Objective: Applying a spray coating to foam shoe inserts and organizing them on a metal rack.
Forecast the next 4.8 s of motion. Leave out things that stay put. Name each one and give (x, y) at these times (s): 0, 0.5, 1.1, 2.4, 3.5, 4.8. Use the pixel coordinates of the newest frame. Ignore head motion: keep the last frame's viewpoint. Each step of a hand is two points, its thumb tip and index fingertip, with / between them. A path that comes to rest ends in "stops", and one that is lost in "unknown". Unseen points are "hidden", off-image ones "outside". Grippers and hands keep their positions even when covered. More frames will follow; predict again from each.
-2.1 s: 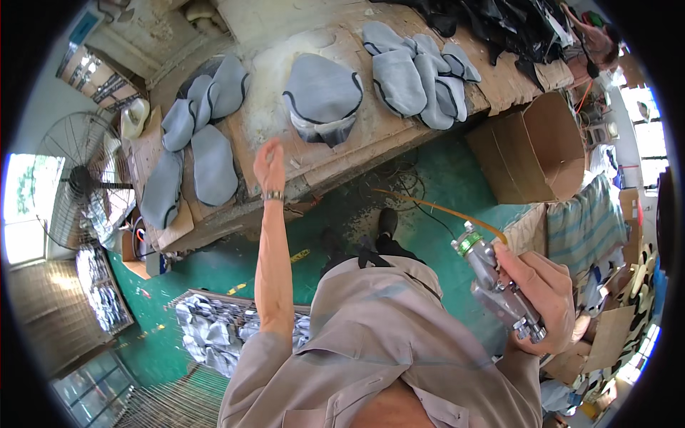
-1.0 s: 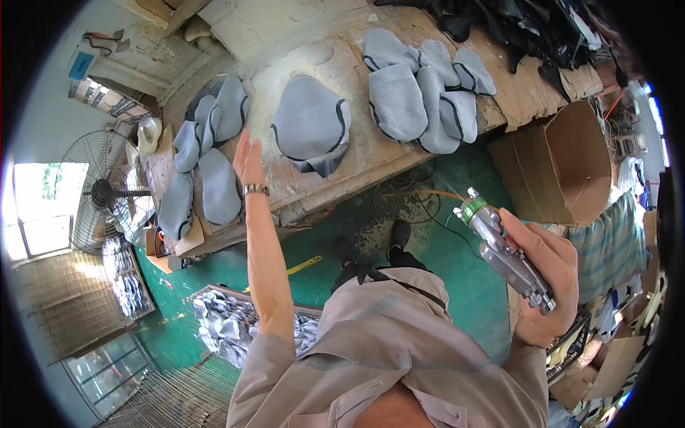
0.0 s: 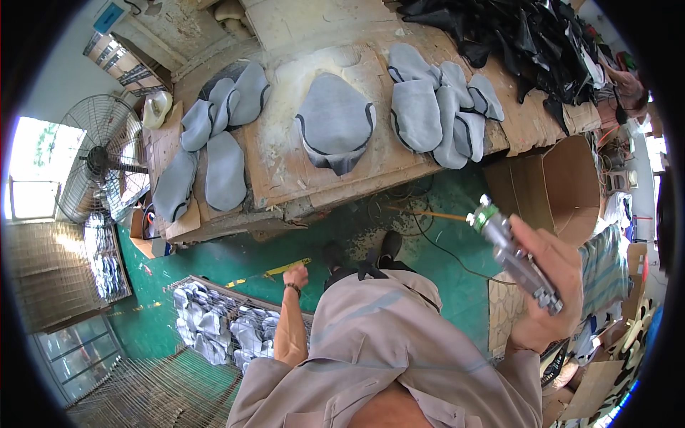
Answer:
metal spray gun: (514, 257) (518, 279) (537, 280) (411, 233) (498, 233) (292, 358)
gray foam insert with black trim: (336, 113) (336, 113) (341, 110) (224, 146) (256, 154) (256, 154)
left hand: (302, 266)/(303, 262) (293, 169)/(288, 159) (317, 128)/(313, 122) (211, 152)/(205, 148) (285, 261)/(282, 252) (295, 290)/(298, 283)
right hand: (521, 282)/(522, 220) (517, 295)/(528, 240) (540, 296)/(546, 242) (421, 254)/(405, 203) (499, 264)/(502, 197) (310, 381)/(282, 323)

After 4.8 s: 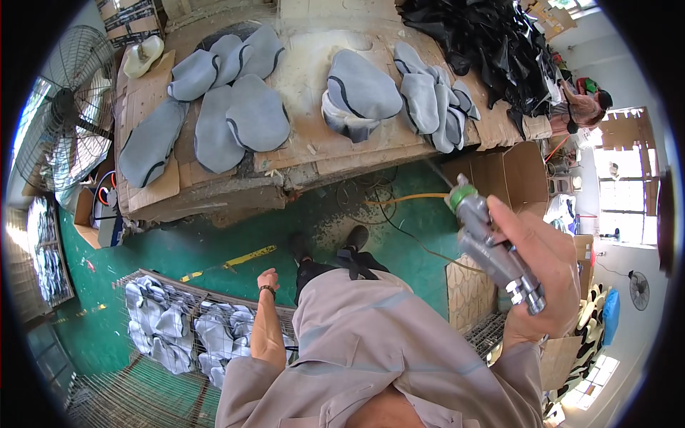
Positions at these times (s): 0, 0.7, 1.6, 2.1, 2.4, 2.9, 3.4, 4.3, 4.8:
metal spray gun: (492, 244) (529, 269) (547, 212) (545, 169) (537, 159) (539, 167) (554, 195) (555, 203) (497, 190)
gray foam insert with black trim: (364, 85) (364, 85) (368, 86) (372, 83) (372, 83) (372, 83) (372, 83) (371, 84) (384, 97)
left hand: (272, 274)/(274, 267) (297, 161)/(294, 154) (332, 99)/(329, 88) (292, 171)/(290, 164) (292, 277)/(294, 277) (296, 241)/(294, 239) (300, 243)/(301, 240) (343, 108)/(340, 99) (341, 113)/(338, 103)
right hand: (506, 266)/(503, 193) (529, 284)/(540, 235) (552, 231)/(546, 192) (549, 186)/(545, 156) (547, 179)/(537, 139) (541, 180)/(540, 145) (562, 210)/(556, 173) (559, 214)/(557, 183) (498, 204)/(494, 173)

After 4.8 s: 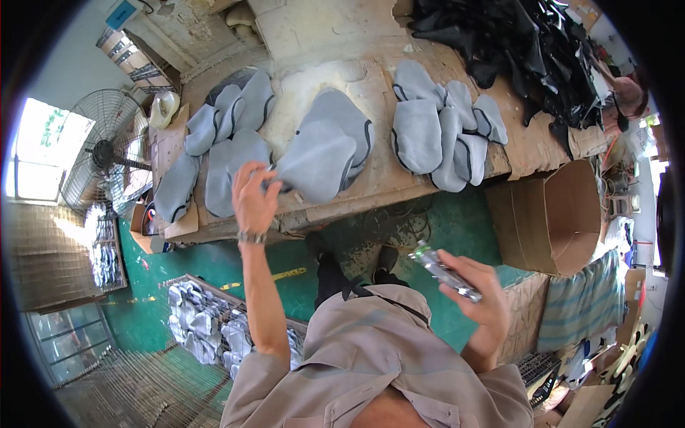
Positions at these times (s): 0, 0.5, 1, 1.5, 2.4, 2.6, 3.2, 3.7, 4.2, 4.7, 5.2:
metal spray gun: (445, 274) (314, 180) (268, 115) (289, 132) (289, 132) (289, 132) (289, 132) (289, 132) (289, 132) hidden hidden
gray foam insert with black trim: (252, 151) (252, 151) (252, 151) (252, 151) (252, 151) (252, 151) (251, 164) (215, 174) (145, 225) (120, 292) (131, 325)
gray foam insert with black trim: (221, 179) (221, 179) (221, 179) (221, 179) (221, 179) (221, 179) (221, 179) (217, 180) (164, 233) (138, 288) (149, 317)
gray foam insert with black trim: (316, 163) (199, 244) (169, 265) (177, 258) (194, 306) (193, 306) (164, 325) (163, 323) (167, 328) (152, 356) (166, 372)
left hand: (276, 186)/(271, 177) (193, 267)/(186, 261) (177, 295)/(169, 291) (181, 283)/(174, 279) (199, 326)/(195, 326) (196, 328)/(192, 327) (172, 343)/(169, 342) (169, 344)/(166, 343) (174, 344)/(174, 345) (169, 359)/(170, 361) (182, 372)/(184, 375)
right hand: (446, 290)/(442, 251) (307, 203)/(307, 163) (267, 125)/(277, 104) (281, 183)/(281, 173) (251, 196)/(257, 207) (252, 191)/(262, 199) (258, 178)/(270, 186) (224, 178)/(230, 180) (160, 227)/(164, 227) (118, 282)/(123, 284) (128, 315)/(133, 315)

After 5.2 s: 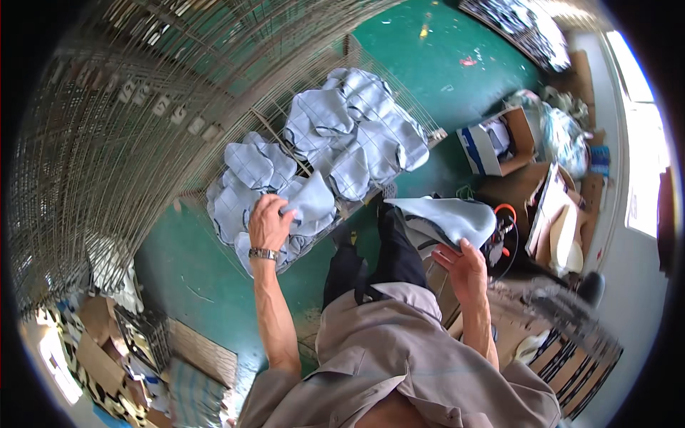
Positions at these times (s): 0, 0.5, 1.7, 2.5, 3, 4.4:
gray foam insert with black trim: (449, 221) (434, 182) (440, 187) (399, 89) (362, 87) (362, 87)
gray foam insert with black trim: (425, 238) (414, 202) (404, 178) (350, 77) (335, 88) (441, 289)
gray foam insert with black trim: (308, 201) (304, 116) (420, 229) stops
left hand: (294, 213)/(286, 205) (296, 148)/(289, 140) (396, 183)/(392, 182) (326, 104)/(319, 108) (330, 127)/(331, 133) (298, 202)/(300, 200)
right hand: (466, 243)/(457, 237) (449, 192)/(444, 188) (451, 171)/(448, 172) (414, 64)/(409, 68) (364, 107)/(367, 117) (405, 272)/(405, 271)

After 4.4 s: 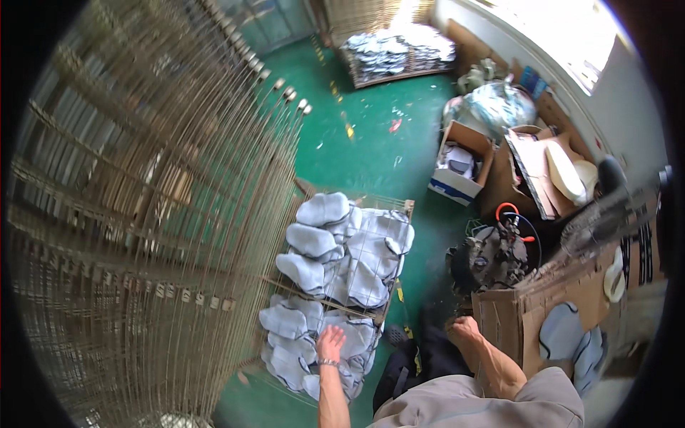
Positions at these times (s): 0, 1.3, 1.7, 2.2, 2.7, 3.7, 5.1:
bunch of three gray foam inserts: (589, 358) (589, 358) (586, 363) (596, 367) hidden (368, 245) (372, 252)
left hand: (328, 329)/(330, 326) (516, 395)/(513, 390) (453, 386)/(445, 379) (405, 404)/(400, 398) (397, 372)/(396, 368) outside (338, 406)/(337, 403)
right hand: (455, 328)/(455, 328) (570, 393)/(564, 391) (580, 376)/(573, 379) (597, 373)/(596, 381) unknown

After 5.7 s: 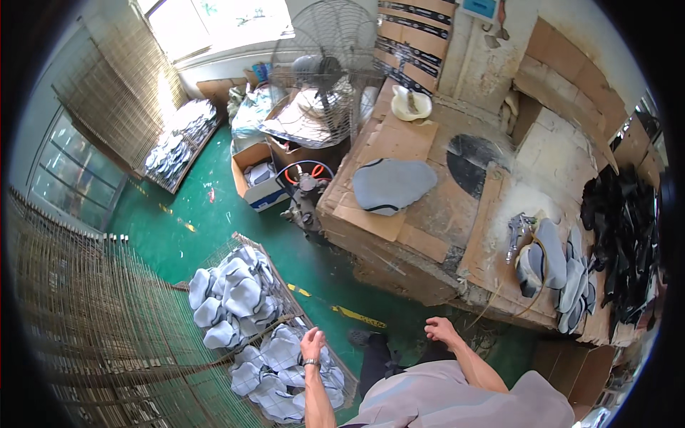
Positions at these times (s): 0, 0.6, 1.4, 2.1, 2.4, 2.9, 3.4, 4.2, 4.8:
left hand: (319, 332)/(317, 329) (502, 331)/(503, 327) (561, 305)/(551, 306) (568, 306)/(553, 296) (563, 310)/(551, 303) (562, 311)/(552, 307) (558, 312)/(549, 309) (558, 311)/(548, 309) (588, 296)/(580, 289)
right hand: (427, 329)/(428, 322) (491, 353)/(489, 347) (568, 326)/(558, 327) (573, 329)/(569, 327) (592, 304)/(590, 304) (581, 273)/(582, 277) (602, 272)/(599, 273) (585, 322)/(578, 330) (582, 321)/(580, 320)

